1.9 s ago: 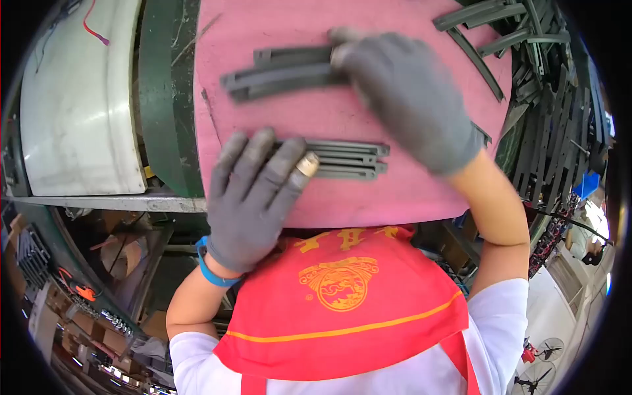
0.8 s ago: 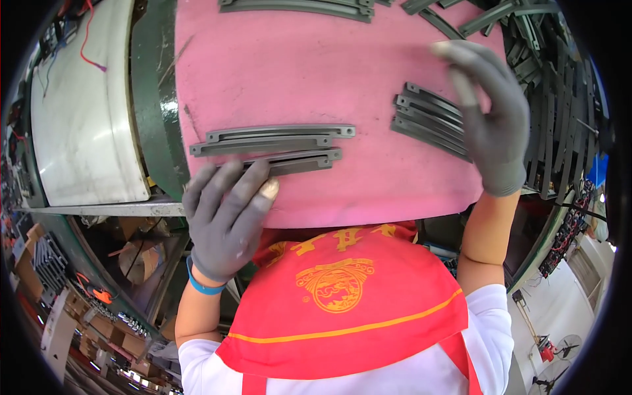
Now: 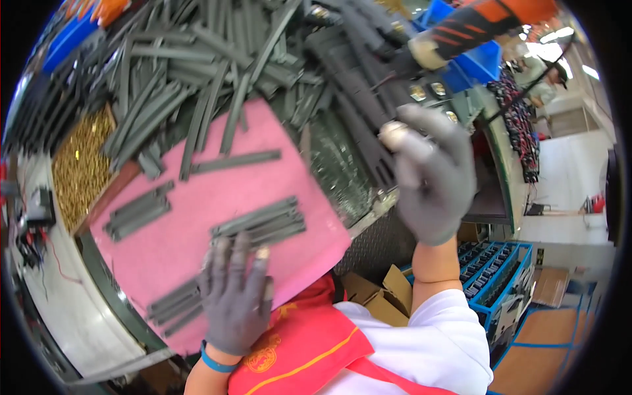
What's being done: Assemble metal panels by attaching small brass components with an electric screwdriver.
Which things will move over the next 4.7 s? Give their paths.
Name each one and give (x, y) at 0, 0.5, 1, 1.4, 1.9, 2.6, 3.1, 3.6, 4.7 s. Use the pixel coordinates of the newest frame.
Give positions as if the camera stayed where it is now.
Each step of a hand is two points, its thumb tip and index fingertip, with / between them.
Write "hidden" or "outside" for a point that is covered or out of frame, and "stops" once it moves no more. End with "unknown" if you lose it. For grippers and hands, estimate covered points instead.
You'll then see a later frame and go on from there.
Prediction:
gray metal panel with two brass sockets: hidden hidden hidden (152, 146) (183, 276) (173, 309) (171, 302) stops
gray metal panel with two brass sockets: hidden hidden hidden (159, 161) (194, 276) (250, 229) (243, 237) stops
orange and black electric screwdriver: (469, 30) (469, 30) (469, 30) (469, 30) (469, 30) (469, 30) (469, 30) (469, 30) (293, 34)
left hand: (262, 284)/(254, 256) (289, 267)/(274, 232) (290, 275)/(282, 240) (87, 233)/(115, 196) (130, 292)/(117, 269) (148, 335)/(143, 315) (82, 240)/(73, 222) (99, 165)/(88, 170) (62, 157)/(66, 152)
right hand: (406, 150)/(392, 130) (410, 79)/(404, 51) (415, 21)/(408, 10) (238, 175)/(169, 164) (248, 291)/(224, 294) (287, 274)/(259, 247) (497, 44)/(486, 24) (505, 35)/(508, 29) (153, 173)/(143, 158)

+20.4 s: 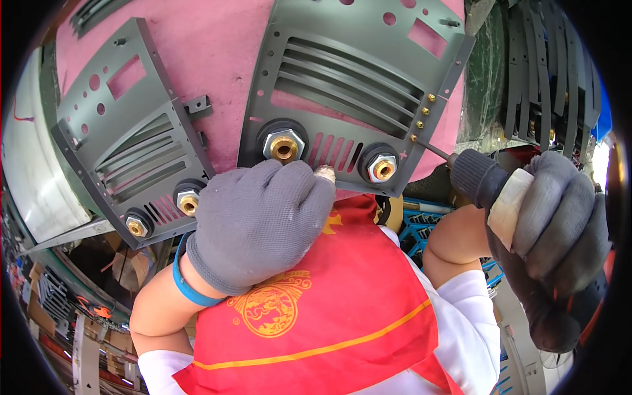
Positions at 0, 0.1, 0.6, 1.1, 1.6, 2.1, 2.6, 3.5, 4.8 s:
gray metal panel with two brass sockets: (133, 143) (133, 143) (109, 147) (90, 167) (90, 167) (90, 167) (156, 143) (163, 141) (144, 146)
gray metal panel with two brass sockets: (354, 84) (354, 82) (367, 36) stops
small brass screw: hidden hidden hidden hidden hidden (233, 115) hidden hidden (155, 133)
left hand: (299, 203)/(322, 177) (305, 198)/(327, 174) (156, 162)/(219, 113) (67, 159)/(126, 139) (71, 163)/(123, 164) (93, 234)/(134, 174) (166, 259)/(163, 238) (166, 251)/(161, 231) (165, 245)/(158, 225)

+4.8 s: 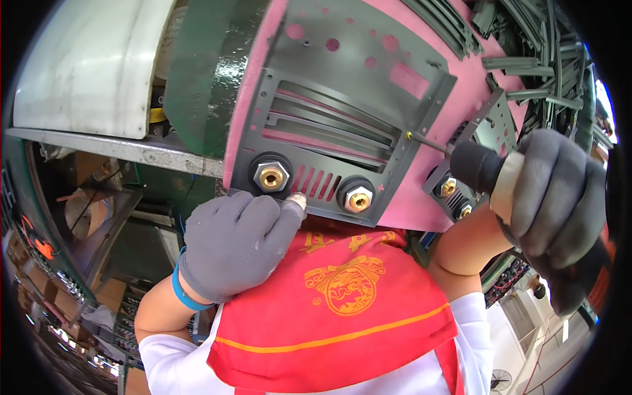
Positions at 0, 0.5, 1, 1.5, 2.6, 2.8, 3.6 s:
gray metal panel with two brass sockets: (334, 117) (332, 110) (345, 102) (345, 102) (345, 102) (345, 102) (333, 117)
orange and black electric screwdriver: (533, 196) (576, 213) (562, 276) (562, 273) (547, 292) (556, 272) (535, 196)
small brass screw: hidden hidden hidden (396, 143) (393, 180) (407, 162) (408, 145)
left hand: (274, 220)/(295, 197) (292, 216)/(299, 201) (384, 138)/(402, 116) (389, 111)/(411, 149) (401, 132)/(410, 177) (378, 187)/(373, 196) (289, 227)/(314, 199)

